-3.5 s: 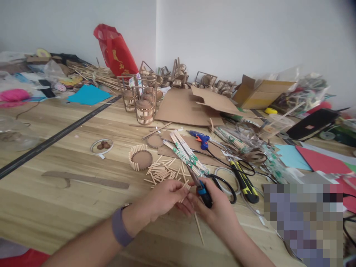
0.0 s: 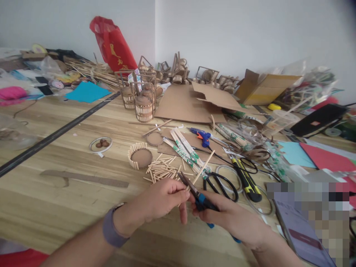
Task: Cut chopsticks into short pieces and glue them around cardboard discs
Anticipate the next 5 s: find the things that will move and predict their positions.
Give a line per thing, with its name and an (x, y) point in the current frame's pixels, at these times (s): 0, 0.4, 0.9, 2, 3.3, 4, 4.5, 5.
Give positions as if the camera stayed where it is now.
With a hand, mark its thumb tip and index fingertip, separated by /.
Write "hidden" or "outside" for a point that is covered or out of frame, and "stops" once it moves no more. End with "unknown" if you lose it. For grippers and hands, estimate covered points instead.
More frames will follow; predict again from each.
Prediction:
blue-handled pliers: (200, 199) (200, 199) (199, 195) (199, 193) (198, 194) (197, 193) (207, 187) (198, 188)
long wooden chopstick: (200, 171) (201, 172) (203, 169) (205, 165) (205, 170) (203, 167) (213, 175) (212, 184)
left hand: (193, 193)/(193, 209) (189, 193)/(189, 206) (190, 187)/(189, 203) (187, 182)/(181, 194) (189, 185)/(185, 198) (186, 181)/(182, 194) (181, 184)/(182, 192) (178, 189)/(181, 191)
right hand: (200, 216)/(196, 214) (196, 210)/(193, 210) (199, 210)/(193, 207) (195, 204)/(192, 203) (197, 209)/(194, 209) (193, 203)/(191, 205) (201, 185)/(197, 179) (194, 188)/(195, 190)

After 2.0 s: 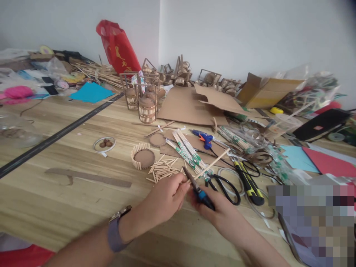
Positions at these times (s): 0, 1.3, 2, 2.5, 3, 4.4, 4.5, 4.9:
blue-handled pliers: (201, 194) (200, 196) (199, 195) (210, 189) (200, 189) (210, 187) (210, 188) (202, 197)
long wooden chopstick: (208, 167) (207, 171) (206, 168) (216, 177) (213, 186) (214, 182) stops
left hand: (189, 183)/(183, 195) (192, 186)/(187, 199) (189, 182)/(185, 195) (183, 186)/(183, 193) (180, 190)/(183, 192) (180, 173)/(180, 179) (180, 171)/(182, 175) (188, 193)/(190, 202)
right hand: (197, 206)/(194, 205) (200, 210)/(196, 210) (195, 204)/(194, 206) (203, 186)/(199, 180) (196, 190)/(197, 192) (200, 186)/(201, 191) (201, 187)/(200, 188) (203, 202)/(191, 185)

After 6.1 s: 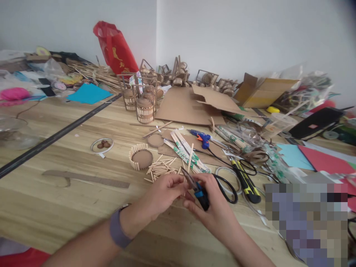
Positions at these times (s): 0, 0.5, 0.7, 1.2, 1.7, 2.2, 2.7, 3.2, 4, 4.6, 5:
long wooden chopstick: (190, 163) (187, 166) (192, 172) (197, 176) (196, 177) (198, 174) (199, 176) (199, 176) (195, 185) (201, 187) (200, 187)
short chopstick piece: hidden (180, 176) (184, 183) (186, 189) (186, 189) (186, 185) hidden hidden hidden hidden hidden
left hand: (196, 184)/(192, 192) (186, 182)/(183, 193) (188, 191)/(187, 199) (193, 196)/(192, 206) (189, 196)/(182, 212) (188, 189)/(187, 198) (189, 187)/(184, 203) (188, 186)/(183, 200) (185, 188)/(183, 198) (181, 190)/(182, 193) (179, 189)/(182, 190)
right hand: (188, 195)/(188, 180) (199, 206)/(199, 207) (197, 209)/(195, 209) (197, 211)/(194, 212) (194, 208)/(191, 210) (194, 204)/(192, 207) (198, 209)/(193, 207) (191, 205)/(193, 207) (197, 186)/(195, 182) (193, 189)/(196, 192) (193, 190)/(194, 191)

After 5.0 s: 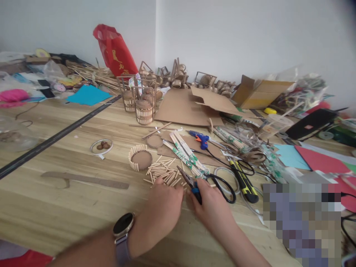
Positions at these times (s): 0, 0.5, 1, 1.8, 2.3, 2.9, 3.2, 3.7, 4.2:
blue-handled pliers: (195, 190) (193, 189) (199, 186) (205, 190) (195, 196) stops
long wooden chopstick: (199, 188) (198, 188) (190, 186) (191, 190) (188, 158) (198, 176) stops
short chopstick piece: hidden hidden hidden hidden (172, 167) (181, 180) (182, 181) (184, 181) (185, 181)
left hand: (178, 190)/(181, 191) (176, 191)/(178, 196) (180, 186)/(179, 194) (193, 187)/(185, 196) (180, 166)/(177, 179) (186, 181)/(182, 196) (186, 184)/(179, 198) (186, 185)/(177, 199) (186, 184)/(175, 196)
right hand: (192, 190)/(193, 191) (192, 191)/(192, 192) (192, 185)/(194, 190) (197, 187)/(194, 186) (193, 204)/(187, 201) (191, 206)/(188, 205) (191, 206)/(189, 205) (192, 206)/(188, 205) (192, 210)/(189, 211)

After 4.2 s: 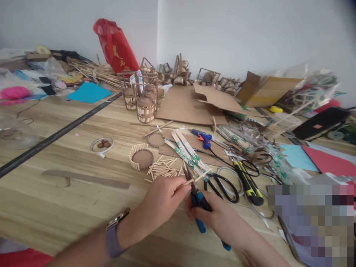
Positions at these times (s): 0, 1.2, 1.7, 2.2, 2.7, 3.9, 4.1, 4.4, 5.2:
blue-handled pliers: (197, 199) (196, 198) (197, 198) (198, 198) (218, 187) (200, 189) (208, 185) (215, 188) (201, 196)
long wooden chopstick: (200, 177) (200, 177) (201, 179) (201, 177) (190, 161) (190, 188) (192, 189) (193, 189) (195, 192)
left hand: (188, 186)/(176, 198) (182, 186)/(182, 194) (187, 183)/(177, 197) (186, 186)/(181, 198) (173, 172)/(173, 182) unknown
right hand: (195, 212)/(192, 213) (193, 209)/(189, 209) (194, 209)/(190, 210) (189, 204)/(191, 208) (202, 184)/(203, 189) (196, 187)/(196, 191) (198, 181)/(200, 185) (195, 187)/(197, 175) (190, 194)/(191, 176)

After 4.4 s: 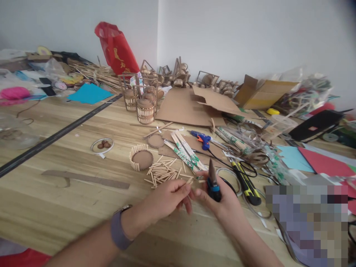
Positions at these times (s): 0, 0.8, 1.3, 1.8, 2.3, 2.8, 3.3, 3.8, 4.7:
blue-handled pliers: (214, 188) (200, 196) (200, 204) (194, 209) (197, 196) (205, 189) (212, 199) (202, 198) (201, 198)
long wooden chopstick: (192, 189) (194, 192) (195, 194) (192, 196) (191, 177) (190, 180) (189, 176) (195, 186) (194, 185)
short chopstick piece: hidden hidden hidden hidden hidden (185, 184) (183, 181) (187, 191) (188, 192)
left hand: (195, 183)/(192, 200) (190, 194)/(198, 199) (199, 200)/(194, 203) (191, 210)/(185, 215) (194, 198)/(193, 198) (197, 193)/(188, 200) (190, 191)/(187, 194) (196, 203)/(193, 204) (195, 203)/(187, 212)
right hand: (195, 187)/(196, 175) (189, 194)/(190, 176) (187, 205)/(186, 182) (185, 214)/(185, 177) (188, 200)/(191, 169) (191, 193)/(195, 182) (205, 207)/(201, 207) (195, 207)/(193, 212) (198, 209)/(201, 214)

